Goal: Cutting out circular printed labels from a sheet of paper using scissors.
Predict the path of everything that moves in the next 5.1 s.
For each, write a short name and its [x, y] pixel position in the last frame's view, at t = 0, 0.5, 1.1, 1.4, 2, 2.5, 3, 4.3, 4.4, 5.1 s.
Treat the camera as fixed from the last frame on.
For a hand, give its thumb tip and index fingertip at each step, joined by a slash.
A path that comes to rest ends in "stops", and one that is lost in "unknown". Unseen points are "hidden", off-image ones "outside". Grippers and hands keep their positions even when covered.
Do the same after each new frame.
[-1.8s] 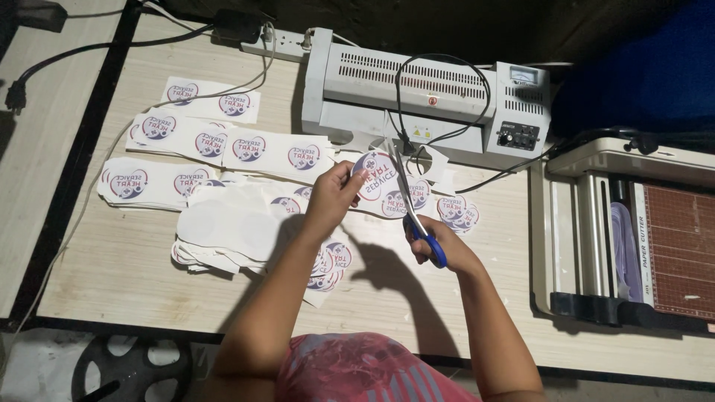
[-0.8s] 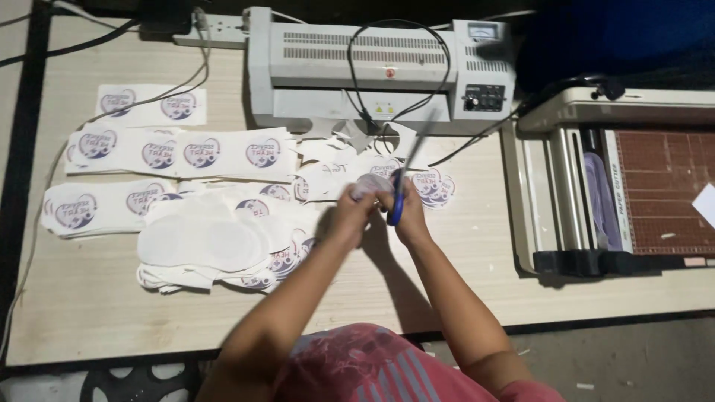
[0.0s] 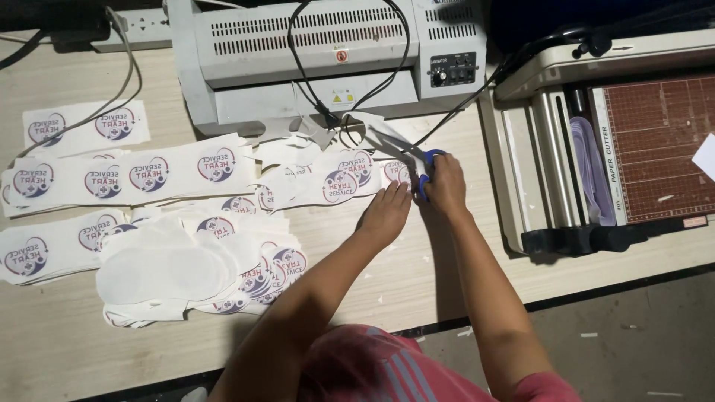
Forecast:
blue-handled scissors: [416, 160] [364, 175] [374, 161] [347, 158] [403, 139] [326, 241] [303, 226] [317, 213] [318, 212] [326, 211]
printed label on white paper strip: [315, 186] [315, 186] [300, 186] [256, 215] [296, 173] [256, 162] [266, 154] [280, 165] [280, 165] [259, 178]
left hand: [401, 210]/[407, 192] [323, 204]/[326, 185] [281, 191]/[286, 193] [260, 199]/[255, 204] [264, 185]/[272, 171] [257, 179]/[255, 163] [261, 181]/[270, 165] [277, 172]/[282, 156] [276, 172]/[281, 155] [278, 174]/[281, 162]
right hand: [427, 180]/[432, 164] [355, 184]/[365, 179] [354, 169]/[359, 168] [332, 174]/[328, 170] [365, 153]/[378, 146] [335, 290]/[317, 250] [314, 280]/[292, 239] [313, 255]/[310, 226] [312, 252]/[313, 227] [323, 253]/[323, 229]

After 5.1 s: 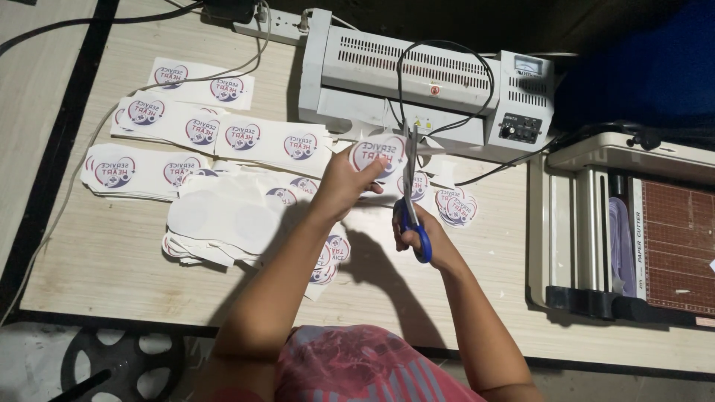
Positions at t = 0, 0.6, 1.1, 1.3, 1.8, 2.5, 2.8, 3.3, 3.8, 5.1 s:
blue-handled scissors: [410, 204] [414, 199] [407, 201] [423, 192] [452, 164] [401, 203] [400, 203] [401, 202] [403, 203] [456, 169]
printed label on white paper strip: [378, 156] [377, 155] [369, 146] [377, 153] [399, 175] [374, 160] [373, 161] [369, 160] [366, 161] [402, 186]
left hand: [384, 161]/[385, 154] [384, 163]/[385, 156] [369, 153]/[371, 154] [381, 160]/[381, 150] [396, 178]/[396, 166] [377, 154]/[378, 148] [377, 154]/[377, 152] [375, 155]/[376, 151] [371, 156]/[373, 150] [383, 179]/[382, 182]
right hand: [404, 236]/[396, 222] [403, 231]/[405, 221] [396, 234]/[401, 227] [418, 223]/[403, 205] [420, 184]/[426, 172] [402, 248]/[381, 217] [402, 249]/[381, 218] [399, 245]/[392, 226] [393, 239]/[395, 223] [422, 186]/[431, 180]

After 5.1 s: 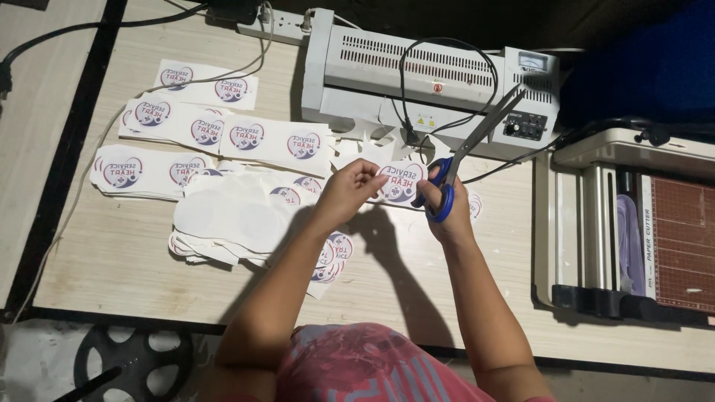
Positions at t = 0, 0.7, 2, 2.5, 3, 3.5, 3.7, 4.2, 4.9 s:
blue-handled scissors: [455, 164] [507, 208] [420, 182] [409, 181] [415, 187] [440, 165] [442, 181] [395, 220] [401, 218]
printed label on white paper strip: [401, 182] [468, 207] [461, 208] stops
printed label with white paper margin: hidden [369, 167] [369, 167] [367, 162] [354, 155] [384, 160] [384, 153] stops
left hand: [381, 175]/[381, 178] [460, 208]/[460, 192] [387, 201]/[385, 180] [368, 185]/[364, 169] [343, 166]/[342, 163] [374, 177]/[373, 173] [374, 168]/[371, 160] [380, 170]/[376, 162] [381, 170]/[377, 163]
right hand: [421, 182]/[430, 176] [484, 210]/[494, 210] [415, 193]/[419, 188] [405, 197]/[408, 188] [397, 194]/[404, 190] [412, 169]/[417, 165] [415, 197]/[418, 184] [401, 265]/[377, 235] [406, 262]/[386, 238]

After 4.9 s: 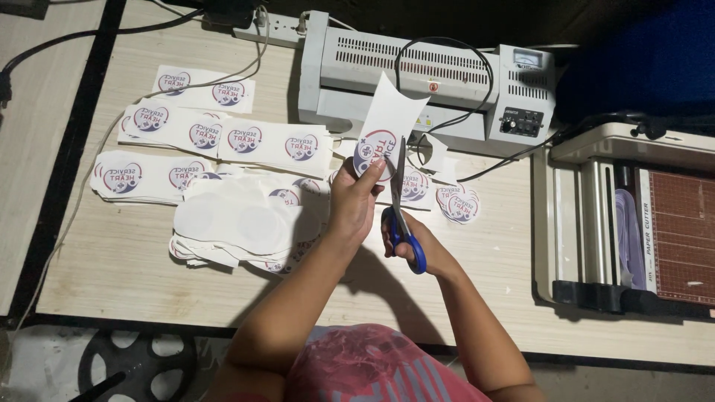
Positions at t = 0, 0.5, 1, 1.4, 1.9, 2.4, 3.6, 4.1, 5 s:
blue-handled scissors: [398, 210] [403, 210] [400, 205] [400, 204] [405, 200] [412, 202] stops
printed label with white paper margin: [383, 143] [384, 144] [386, 150] [389, 153] [395, 158] [388, 153] [385, 168] [380, 164] [388, 166]
left hand: [378, 164]/[374, 157] [379, 164]/[375, 157] [387, 170]/[384, 162] [393, 173]/[391, 168] [396, 174]/[393, 177] [378, 162]/[381, 161] [375, 165]/[375, 171] [368, 155]/[371, 162] [396, 176]/[402, 183]
right hand: [403, 252]/[384, 230] [400, 247]/[395, 230] [404, 242]/[387, 229] [409, 241]/[385, 229] [410, 235]/[387, 218] [400, 231]/[401, 222] [416, 245]/[408, 226] [406, 244]/[410, 229] [417, 243]/[404, 226]

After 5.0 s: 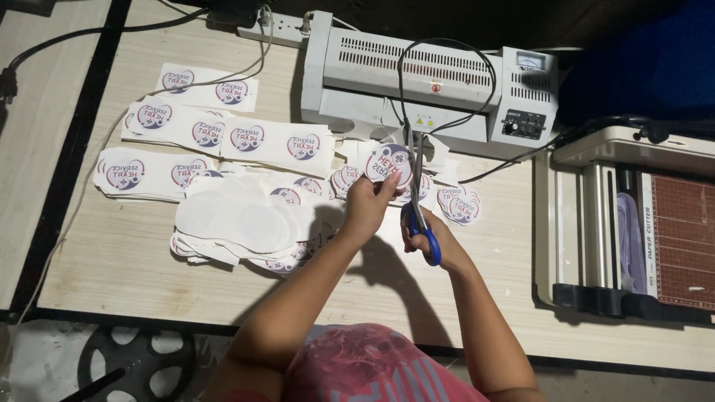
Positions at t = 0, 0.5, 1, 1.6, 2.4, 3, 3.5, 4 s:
blue-handled scissors: [416, 203] [415, 203] [418, 203] [428, 195] [417, 212] [412, 214] [416, 212] [423, 212]
printed label with white paper margin: [389, 165] [386, 159] [392, 160] [403, 178] [393, 177] [393, 178] [391, 178] [392, 184]
left hand: [397, 175]/[402, 182] [391, 171]/[394, 176] [395, 172]/[396, 178] [394, 190]/[391, 193] [395, 175]/[393, 179] [395, 174]/[380, 179] [394, 173]/[386, 178] [397, 179]/[389, 183]
right hand: [417, 242]/[404, 225] [406, 238]/[406, 225] [412, 237]/[405, 224] [423, 226]/[412, 214] [421, 257]/[400, 232] [420, 258]/[401, 237] [410, 254]/[406, 235] [423, 257]/[416, 235]

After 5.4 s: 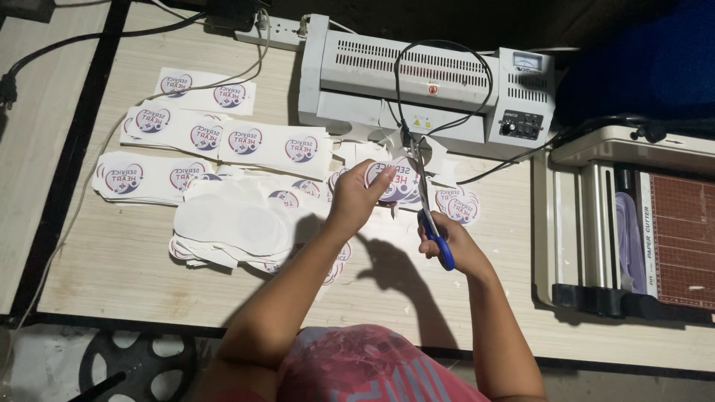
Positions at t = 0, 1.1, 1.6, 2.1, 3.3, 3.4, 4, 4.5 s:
blue-handled scissors: [428, 210] [439, 196] [444, 178] [414, 200] [402, 206] [402, 206] [409, 213] [411, 215]
printed label with white paper margin: [392, 180] [389, 186] [396, 184] [381, 155] [378, 157] [378, 157] [376, 161] [379, 166]
left hand: [392, 170]/[396, 170] [394, 181]/[393, 181] [402, 194]/[400, 189] [380, 161]/[378, 159] [382, 159]/[384, 161] [383, 159]/[385, 160] [378, 161]/[383, 161] [382, 167]/[387, 166]
right hand: [414, 250]/[421, 234] [422, 227]/[423, 214] [415, 195]/[422, 194] [397, 223]/[396, 215] [389, 238]/[387, 223] [392, 236]/[388, 224] [405, 249]/[406, 239] [409, 253]/[407, 240]

